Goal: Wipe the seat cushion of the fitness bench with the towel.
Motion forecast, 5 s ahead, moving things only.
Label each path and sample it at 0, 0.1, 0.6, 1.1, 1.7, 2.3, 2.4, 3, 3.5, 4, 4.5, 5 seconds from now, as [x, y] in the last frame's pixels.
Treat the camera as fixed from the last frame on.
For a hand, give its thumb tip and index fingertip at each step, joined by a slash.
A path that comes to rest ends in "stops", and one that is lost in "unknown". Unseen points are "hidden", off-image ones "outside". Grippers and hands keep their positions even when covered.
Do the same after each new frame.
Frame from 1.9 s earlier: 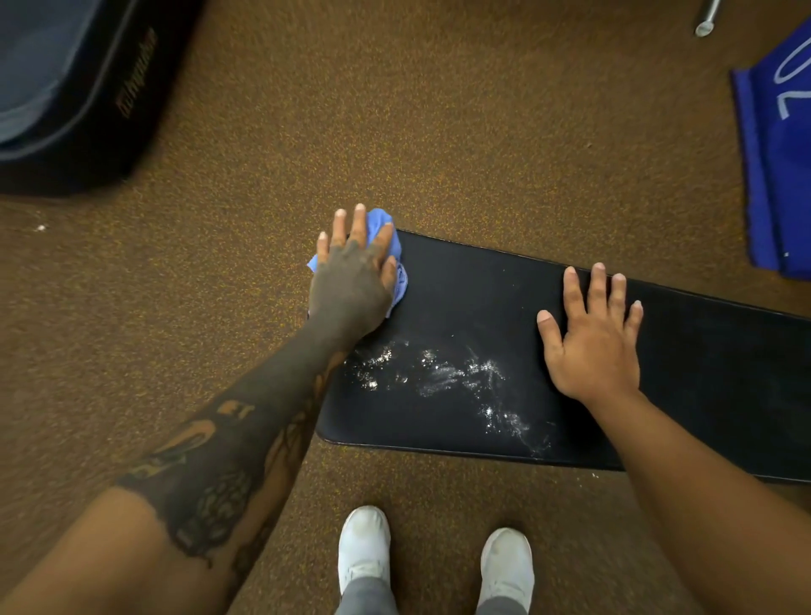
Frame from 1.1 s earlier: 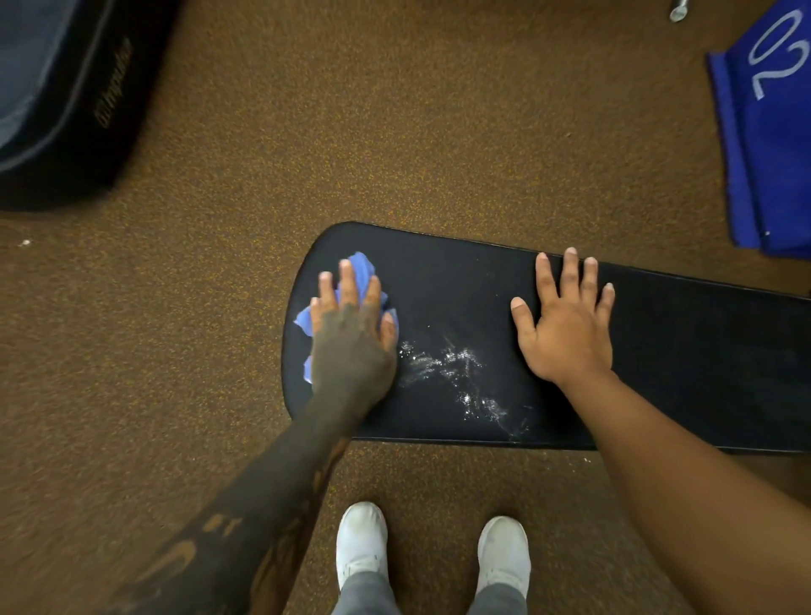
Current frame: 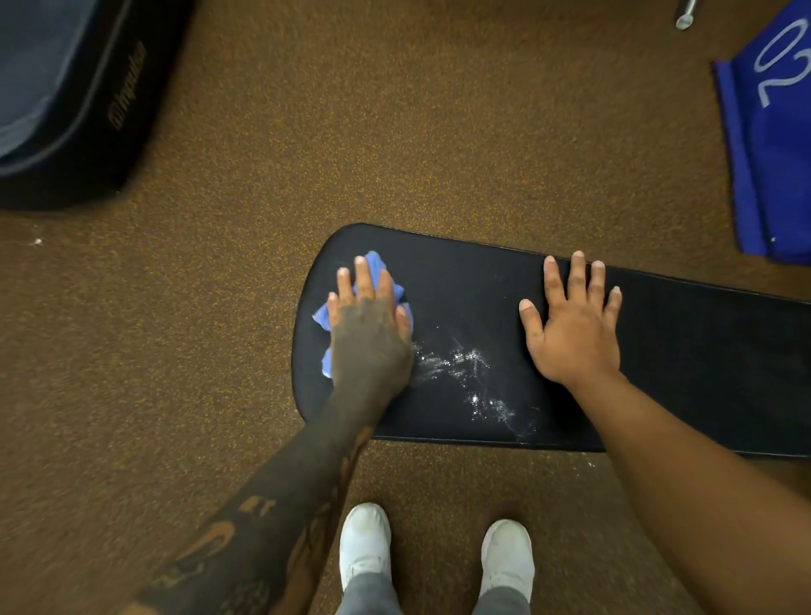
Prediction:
light blue towel: [362, 311] [377, 314] [397, 324] [418, 330] [439, 313] [430, 330] [395, 332] [423, 333] [457, 331] [498, 342] [534, 361] [500, 361]
left hand: [395, 307]/[377, 274] [424, 315]/[414, 280] [329, 295]/[316, 258] [345, 308]/[330, 263] [329, 299]/[331, 266] [331, 297]/[330, 264] [328, 295]/[330, 263] [349, 308]/[328, 263] [355, 309]/[327, 264] [362, 312]/[332, 264] [368, 314]/[335, 269] [370, 315]/[338, 267]
right hand: [530, 302]/[556, 262] [530, 302]/[556, 262] [395, 305]/[417, 250] [396, 344]/[401, 307] [403, 317]/[408, 287] [390, 337]/[396, 309] [361, 344]/[366, 311] [393, 341]/[402, 312] [423, 339]/[431, 313] [472, 332]/[480, 307] [508, 343]/[518, 316] [470, 364]/[482, 319]

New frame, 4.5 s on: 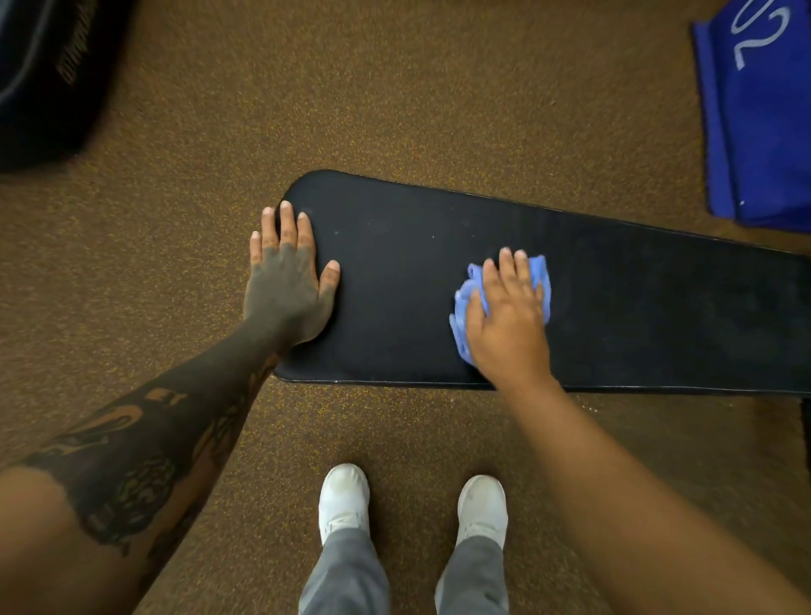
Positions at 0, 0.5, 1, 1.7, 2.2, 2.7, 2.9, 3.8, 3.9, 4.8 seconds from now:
light blue towel: [499, 306] [464, 304] [468, 267] [441, 202] [407, 222] [388, 228] [368, 195] [300, 325] [328, 321] [289, 315]
left hand: [332, 261]/[297, 215] [334, 261]/[299, 214] [350, 275]/[327, 222] [343, 268]/[316, 219] [326, 259]/[298, 218] [282, 244]/[249, 225] [263, 237]/[261, 236] [253, 240]/[301, 251] [269, 249]/[313, 265] [263, 250]/[311, 278]
right hand: [472, 286]/[484, 263] [434, 307]/[447, 263] [433, 273]/[471, 238] [426, 203]/[452, 175] [399, 233]/[410, 201] [388, 254]/[388, 218] [352, 202]/[366, 167] [303, 359]/[290, 320] [330, 356]/[316, 319] [282, 358]/[280, 317]

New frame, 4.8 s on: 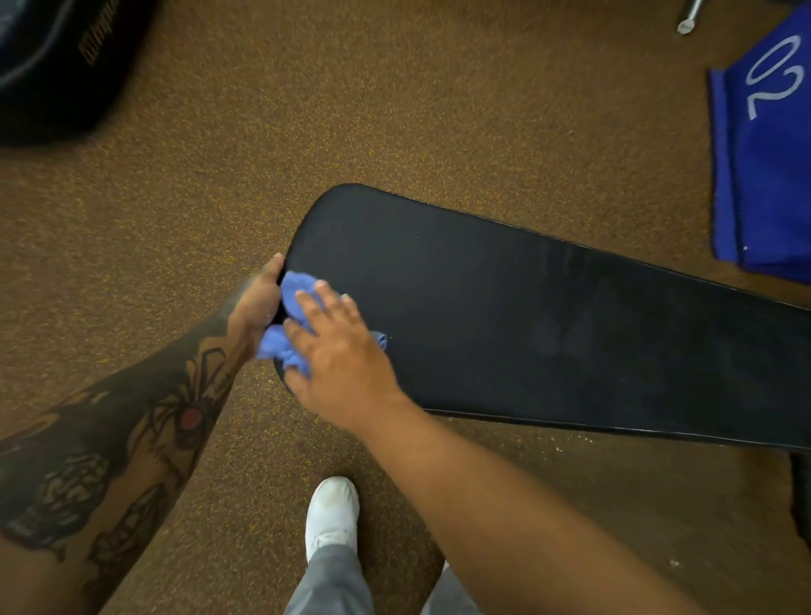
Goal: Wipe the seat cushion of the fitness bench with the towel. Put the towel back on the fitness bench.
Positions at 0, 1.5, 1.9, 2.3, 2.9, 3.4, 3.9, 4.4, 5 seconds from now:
light blue towel: [308, 330] [442, 271] [434, 280] [494, 266] [510, 271] [468, 261] [471, 256] [513, 306] [584, 299]
left hand: [284, 259]/[329, 291] [472, 287]/[452, 233] [472, 318]/[463, 279] [528, 296]/[513, 250] [547, 295]/[531, 261] [499, 296]/[482, 266] [507, 276]/[493, 242] [502, 282]/[457, 256] [635, 291]/[621, 263]
right hand: [298, 374]/[298, 331] [557, 295]/[579, 266] [576, 314]/[604, 282] [577, 316]/[608, 286] [577, 316]/[607, 285] [579, 317]/[609, 286] [576, 318]/[607, 287] [574, 273]/[586, 269] [602, 244]/[614, 260]

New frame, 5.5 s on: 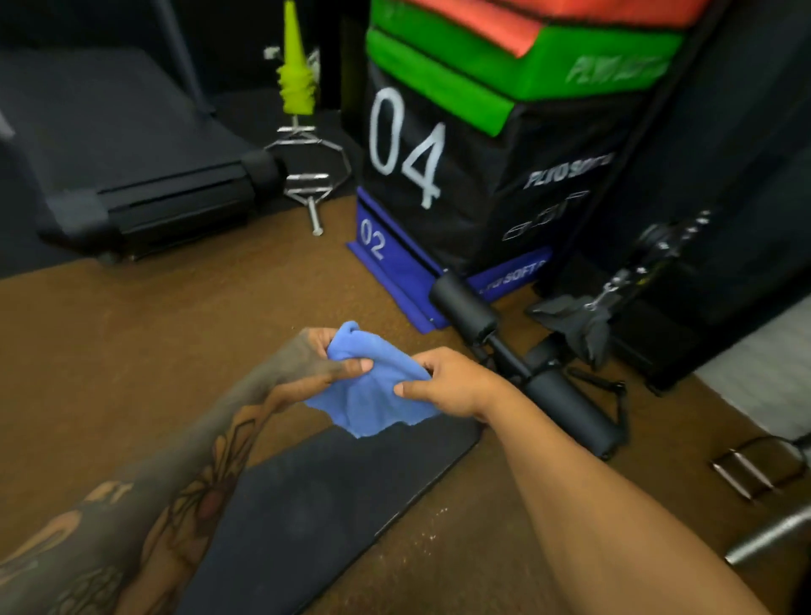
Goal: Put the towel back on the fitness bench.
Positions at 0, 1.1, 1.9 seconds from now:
light blue towel: [370, 382] [632, 393] [573, 417]
left hand: [372, 368]/[370, 355] [639, 349]/[655, 350] [573, 375]/[559, 372]
right hand: [398, 390]/[409, 396] [676, 392]/[692, 404] [619, 413]/[621, 414]

